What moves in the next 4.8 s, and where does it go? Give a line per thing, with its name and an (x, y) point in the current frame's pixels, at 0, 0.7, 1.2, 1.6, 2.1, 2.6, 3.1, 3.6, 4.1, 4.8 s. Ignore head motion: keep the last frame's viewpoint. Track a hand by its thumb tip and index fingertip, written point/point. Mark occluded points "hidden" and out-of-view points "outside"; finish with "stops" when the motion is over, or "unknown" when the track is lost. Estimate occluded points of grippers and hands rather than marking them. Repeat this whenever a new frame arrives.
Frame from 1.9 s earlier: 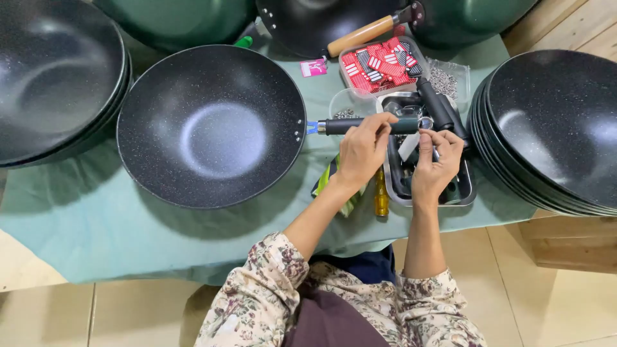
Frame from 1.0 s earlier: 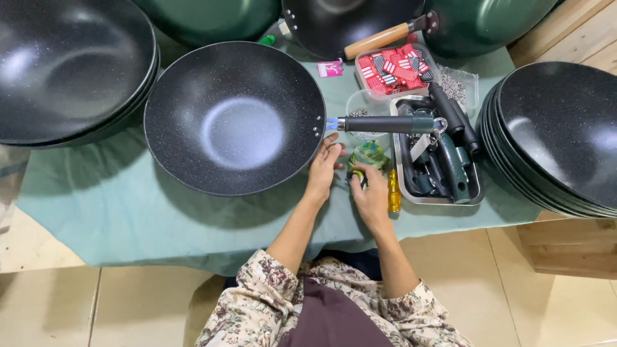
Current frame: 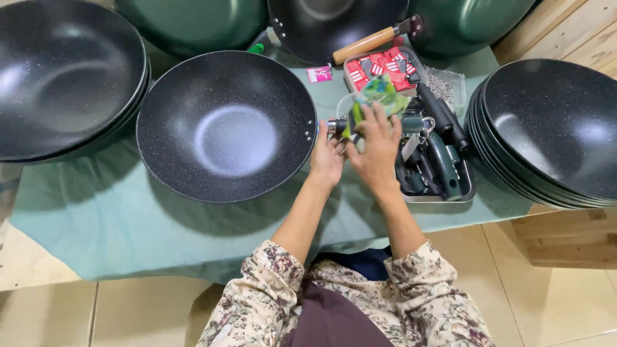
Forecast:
green patterned cloth: (374, 105) (374, 117) (433, 112) (423, 114) (395, 128) (388, 172) (380, 143) (356, 150) (371, 146) (355, 149)
left hand: (319, 117)/(343, 124) (319, 131)/(334, 134) (321, 130)/(336, 136) (324, 130)/(334, 136) (323, 132)/(335, 136) (322, 133)/(336, 132) (320, 129)/(331, 133) (322, 132)/(335, 129) stops
right hand: (348, 140)/(357, 129) (331, 147)/(336, 134) (373, 133)/(386, 118) (370, 137)/(382, 120) (352, 160)/(366, 141) (417, 170)/(398, 153) (404, 136)/(403, 116) (373, 129)/(382, 123) (380, 135)/(402, 127) (349, 141)/(367, 132)

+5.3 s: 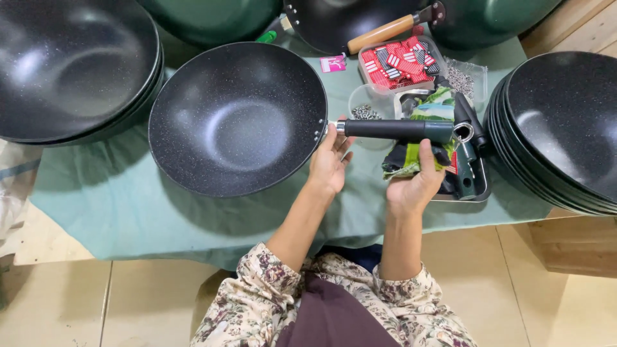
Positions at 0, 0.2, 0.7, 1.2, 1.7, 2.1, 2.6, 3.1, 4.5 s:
green wok with black speckled interior and long dark handle: (238, 120) (239, 119) (240, 121) (242, 120) (245, 116) (286, 99) (282, 70) (265, 79) (262, 78)
green patterned cloth: (419, 144) (374, 154) (387, 139) (368, 137) (371, 136) (382, 129) (362, 121) (259, 117) outside
left hand: (332, 123)/(343, 120) (332, 123)/(344, 120) (334, 125)/(345, 129) (316, 166)/(315, 145) (304, 165)/(306, 155) (304, 142)/(311, 137) (229, 119)/(236, 114) (175, 131)/(206, 134) (175, 144)/(207, 149)
right hand: (431, 138)/(437, 139) (379, 139)/(388, 139) (387, 132)/(408, 125) (368, 136)/(389, 128) (369, 140)/(392, 128) (383, 132)/(419, 107) (356, 130)/(387, 103) (225, 198)/(224, 149) (160, 26)/outside

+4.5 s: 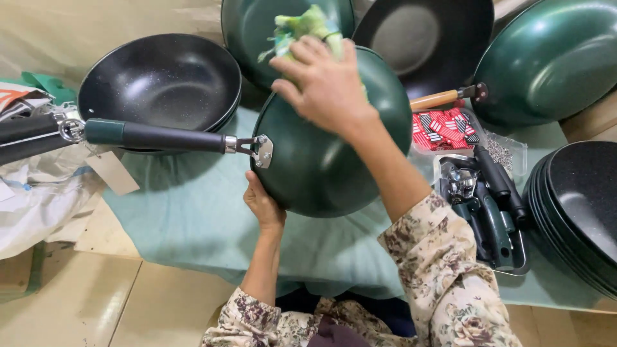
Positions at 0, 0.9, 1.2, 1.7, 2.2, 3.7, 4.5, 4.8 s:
green wok with black speckled interior and long dark handle: (331, 131) (317, 135) (307, 130) (307, 126) (311, 126) (304, 130) stops
green patterned cloth: (307, 37) (316, 67) (376, 62) (347, 86) (340, 62) (377, 156) (372, 79) (303, 71)
left hand: (249, 173)/(271, 181) (225, 144)/(229, 166) (222, 149)/(226, 166) (230, 149)/(241, 159) (236, 150)/(244, 155) (229, 162)/(242, 173) (232, 166)/(244, 178) (230, 165)/(243, 179)
right hand: (273, 86)/(276, 65) (288, 117)/(284, 97) (377, 77)/(368, 68) (314, 127)/(316, 102) (312, 93)/(311, 72) (381, 158)/(379, 146) (369, 83)/(363, 74) (271, 115)/(270, 96)

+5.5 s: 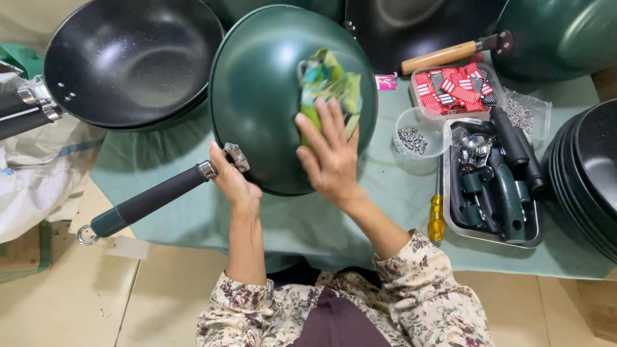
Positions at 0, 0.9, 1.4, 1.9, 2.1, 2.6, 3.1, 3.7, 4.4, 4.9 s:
green wok with black speckled interior and long dark handle: (293, 100) (306, 97) (300, 98) (298, 95) (299, 96) (298, 98) (300, 98) (301, 98) (311, 95) (303, 97)
green patterned cloth: (329, 89) (254, 19) (384, 81) (372, 43) (291, 67) (381, 129) (351, 114) (328, 76) (235, 58) (383, 62)
left hand: (213, 145)/(228, 150) (219, 143)/(234, 157) (216, 140)/(231, 151) (218, 139)/(236, 147) (219, 139)/(236, 142) (218, 141)/(237, 148) (222, 145)/(239, 152) (220, 147)/(239, 162) (225, 142)/(247, 154) (220, 145)/(241, 156)
right hand: (296, 147)/(298, 118) (233, 80)/(229, 66) (387, 69)/(379, 60) (337, 72)/(345, 45) (258, 128)/(249, 101) (375, 141)/(384, 123) (316, 166)/(319, 142) (300, 138)/(293, 112) (222, 124)/(211, 107) (388, 49)/(376, 41)

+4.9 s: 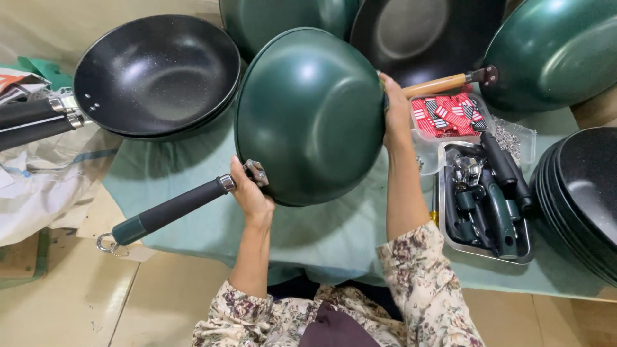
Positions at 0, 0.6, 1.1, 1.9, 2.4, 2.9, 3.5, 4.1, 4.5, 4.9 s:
green wok with black speckled interior and long dark handle: (310, 117) (323, 111) (330, 128) (329, 167) (324, 166) (321, 168) (316, 141) (325, 117) stops
green patterned cloth: (383, 89) (270, 126) (339, 35) (389, 168) (344, 217) (341, 217) (341, 196) (333, 185) (370, 93) (294, 121)
left hand: (232, 157)/(250, 167) (243, 155)/(260, 164) (244, 155)/(250, 170) (230, 141)/(250, 135) (246, 142)/(251, 128) (257, 166)/(258, 164) (281, 206)/(277, 196) (288, 186)/(287, 180) stops
right hand: (387, 78)/(376, 71) (261, 172)/(240, 160) (335, 39)/(331, 45) (357, 188)/(373, 182) (323, 238)/(323, 238) (326, 233)/(321, 239) (328, 218)/(328, 217) (340, 214)/(322, 200) (354, 115)/(366, 93) (288, 152)/(277, 137)

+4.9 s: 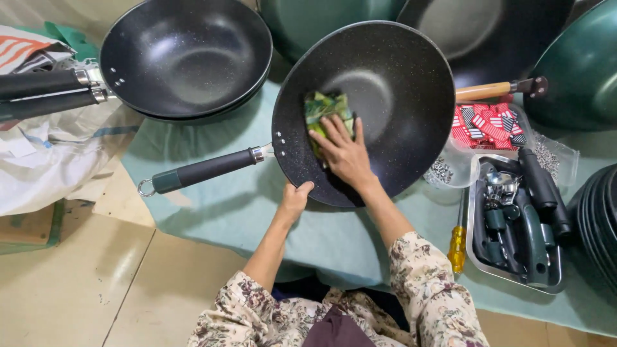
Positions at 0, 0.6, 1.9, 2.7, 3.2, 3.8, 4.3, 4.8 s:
green patterned cloth: (327, 116) (308, 83) (356, 118) (397, 142) (349, 170) (406, 113) (377, 79) (299, 129)
left hand: (315, 182)/(312, 179) (313, 181)/(311, 184) (313, 180)/(311, 182) (310, 186)/(305, 173) (309, 188)/(302, 171) (309, 186)/(306, 168) (306, 188)/(305, 171) (307, 180)/(309, 167)
right hand: (317, 148)/(308, 131) (302, 108)/(289, 100) (350, 144)/(340, 126) (382, 167)/(397, 159) (338, 196)/(334, 178) (391, 135)/(389, 117) (357, 104)/(365, 75) (289, 159)/(294, 129)

